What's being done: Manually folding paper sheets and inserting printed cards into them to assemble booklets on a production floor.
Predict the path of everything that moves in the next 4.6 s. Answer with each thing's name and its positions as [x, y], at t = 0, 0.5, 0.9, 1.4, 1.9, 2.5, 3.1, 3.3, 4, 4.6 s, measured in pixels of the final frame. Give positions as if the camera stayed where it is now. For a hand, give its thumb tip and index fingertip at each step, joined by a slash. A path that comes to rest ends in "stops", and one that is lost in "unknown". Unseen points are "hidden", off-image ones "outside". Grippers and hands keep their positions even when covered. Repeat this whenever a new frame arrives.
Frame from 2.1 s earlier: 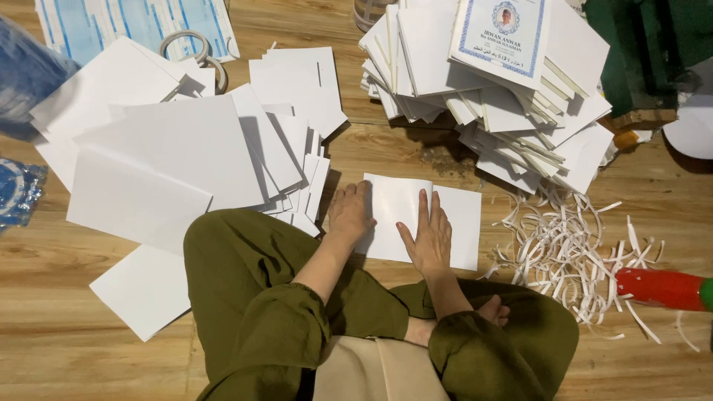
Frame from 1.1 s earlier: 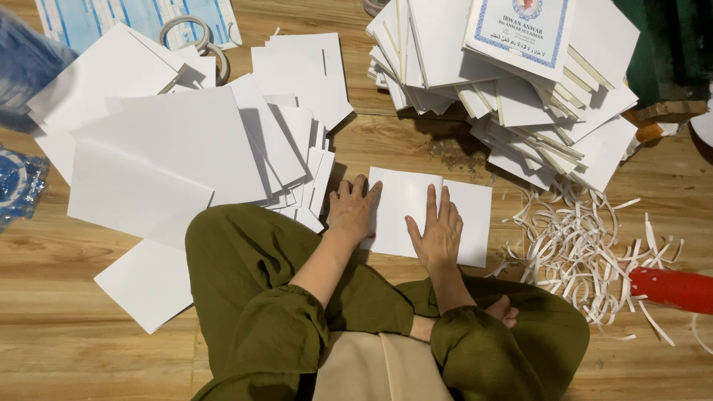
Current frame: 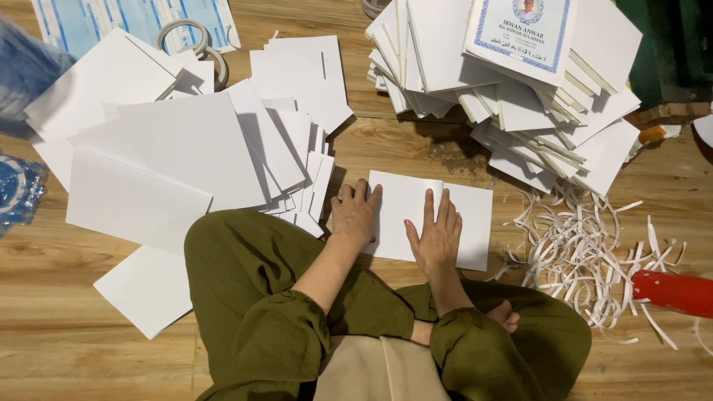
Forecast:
white folded paper sheet: [403, 215] [404, 215] [403, 215] [397, 214] [397, 215] [399, 214] [426, 208] [374, 169] [190, 155] [190, 155]
white folded paper sheet: [472, 225] [472, 225] [472, 225] [472, 225] [472, 225] [472, 225] [472, 225] [472, 225] [445, 230] [441, 231]
left hand: [369, 239]/[376, 188] [384, 222]/[401, 190] [400, 238]/[420, 202] [397, 237]/[416, 200] [397, 237]/[416, 200] [398, 232]/[417, 200] [415, 225]/[368, 172] [354, 189]/[309, 159] [382, 258]/[404, 222] [376, 255]/[383, 220]
right hand: [406, 219]/[428, 192] [407, 219]/[427, 192] [420, 242]/[448, 223] [432, 255]/[444, 257] [444, 183]/[452, 188] [437, 267]/[443, 262] [453, 245]/[461, 241] [456, 239]/[467, 233] [454, 243]/[505, 234] [466, 236]/[502, 236]

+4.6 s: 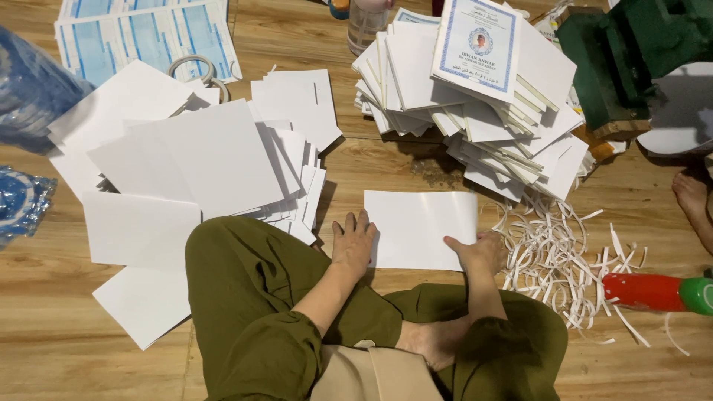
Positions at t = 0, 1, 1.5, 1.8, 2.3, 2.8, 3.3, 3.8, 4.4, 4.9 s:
white folded paper sheet: [421, 229] [387, 224] [391, 222] stops
left hand: [364, 257]/[370, 225] [367, 230]/[353, 199] [369, 240]/[357, 194] [366, 237]/[365, 197] [363, 243]/[363, 197] stops
right hand: [446, 239]/[479, 239] [387, 231]/[405, 196] [392, 229]/[411, 199] [390, 228]/[410, 200] [388, 226]/[405, 199] stops

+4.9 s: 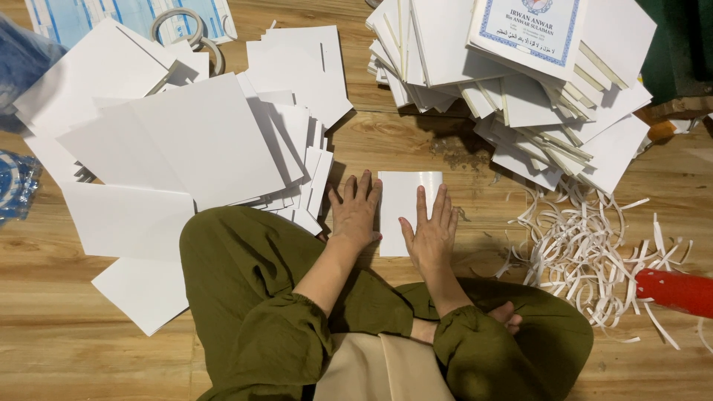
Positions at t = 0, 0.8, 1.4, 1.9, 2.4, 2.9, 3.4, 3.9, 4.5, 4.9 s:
white folded paper sheet: [408, 213] [415, 201] [414, 207] [415, 207] [417, 211] [415, 214] [416, 231] [401, 228] stops
left hand: [377, 237]/[377, 183] [402, 229]/[423, 202] [396, 237]/[425, 201] [401, 235]/[427, 201] [402, 238]/[429, 204] [397, 239]/[425, 203] [363, 217]/[357, 181] [261, 204]/[230, 161] [235, 184]/[172, 143] [347, 224]/[363, 183]
right hand: [400, 217]/[420, 188] [433, 233]/[436, 189] [438, 242]/[453, 244] [454, 194]/[456, 195] [447, 178]/[455, 183] [455, 273]/[456, 271] [453, 247]/[462, 246] [412, 250]/[438, 214] [411, 266]/[413, 227] [413, 275]/[414, 227]

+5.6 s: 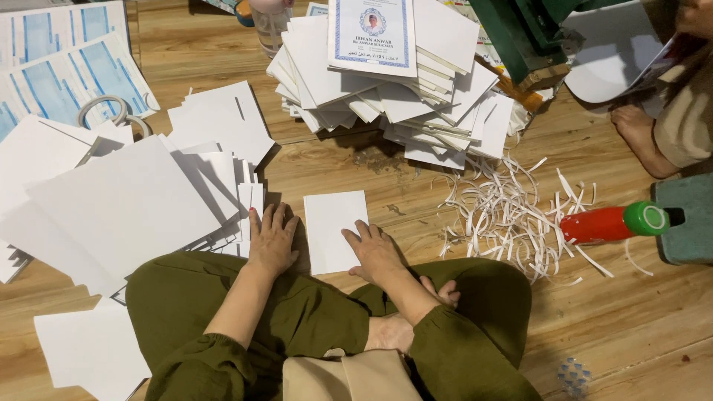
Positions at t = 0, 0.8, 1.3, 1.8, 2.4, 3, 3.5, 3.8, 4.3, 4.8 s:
white folded paper sheet: [338, 232] [338, 232] [338, 232] [338, 232] [338, 232] [338, 232] [338, 232] [338, 232] [327, 241] [316, 230]
left hand: [294, 254]/[293, 219] [295, 254]/[292, 219] [295, 254]/[293, 219] [294, 253]/[292, 218] [294, 253]/[292, 217] [294, 253]/[292, 218] [295, 254]/[293, 219] [297, 255]/[296, 220] [361, 113]/[342, 50] [329, 58]/[330, 26]

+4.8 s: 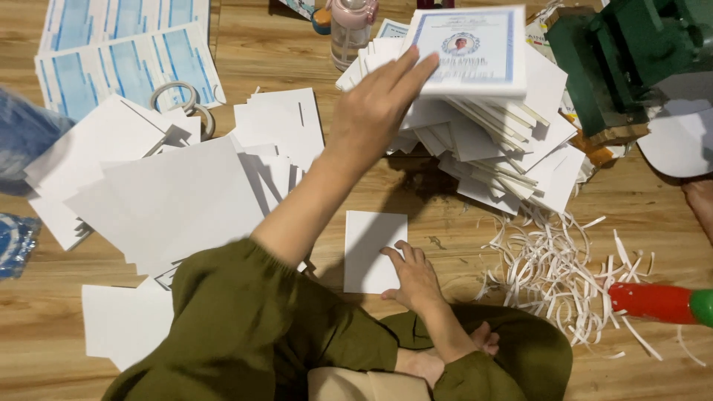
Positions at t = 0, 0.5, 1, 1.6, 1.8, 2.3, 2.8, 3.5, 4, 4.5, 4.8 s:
white folded paper sheet: [375, 252] [375, 252] [399, 249] [443, 233] [506, 245] [408, 264] [372, 266] [412, 239] [404, 233] [411, 225] [412, 223]
blue-bordered printed booklet with portrait: [463, 50] [413, 260] [349, 239] [360, 256] [386, 268] [354, 306] [357, 301] [361, 292] [394, 275] [391, 288] [390, 336]
left hand: [418, 83]/[430, 53] [400, 332]/[401, 266] [322, 237]/[329, 227] [347, 257]/[346, 244] [367, 254]/[367, 241] [362, 244]/[357, 239] [331, 258]/[319, 248] [346, 256]/[338, 223] [355, 275]/[335, 234] [368, 271]/[354, 233] [346, 243]/[342, 213]
right hand: [387, 298]/[384, 249] [424, 263]/[424, 255] [389, 239]/[399, 194] [475, 242]/[482, 235] [543, 271]/[550, 265] [453, 263]/[452, 253] [413, 270]/[417, 264] [457, 256]/[455, 252] [435, 260]/[443, 243] [435, 261]/[438, 250] [435, 263]/[438, 253]

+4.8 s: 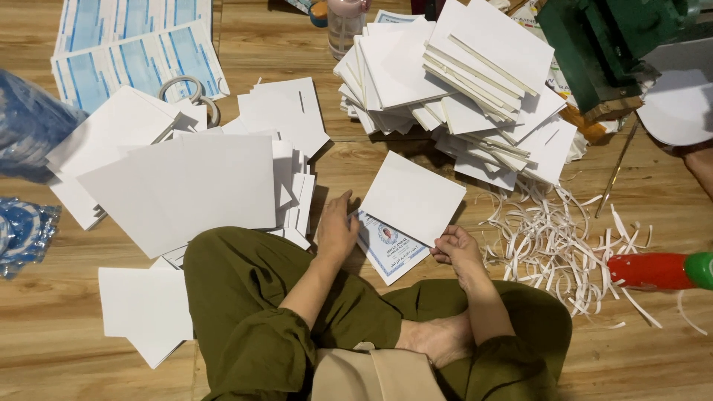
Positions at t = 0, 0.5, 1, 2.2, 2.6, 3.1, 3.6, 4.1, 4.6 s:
white folded paper sheet: [413, 198] [403, 209] [406, 210] [413, 230] [410, 230] [403, 226] [402, 203] [409, 228] [404, 233]
left hand: [352, 220]/[348, 192] [355, 214]/[354, 209] [359, 214]/[355, 209] [367, 211]/[372, 217] [373, 226]/[376, 217] [363, 211]/[366, 207] [362, 210]/[357, 203] [369, 222]/[367, 221] [369, 217]/[369, 217]
right hand: [438, 241]/[441, 232] [428, 248]/[432, 241] [431, 243]/[434, 242] [460, 224]/[458, 226] [457, 225]/[456, 226] [449, 225]/[449, 219] [435, 230]/[436, 228] [446, 224]/[444, 223] [436, 236]/[438, 229]

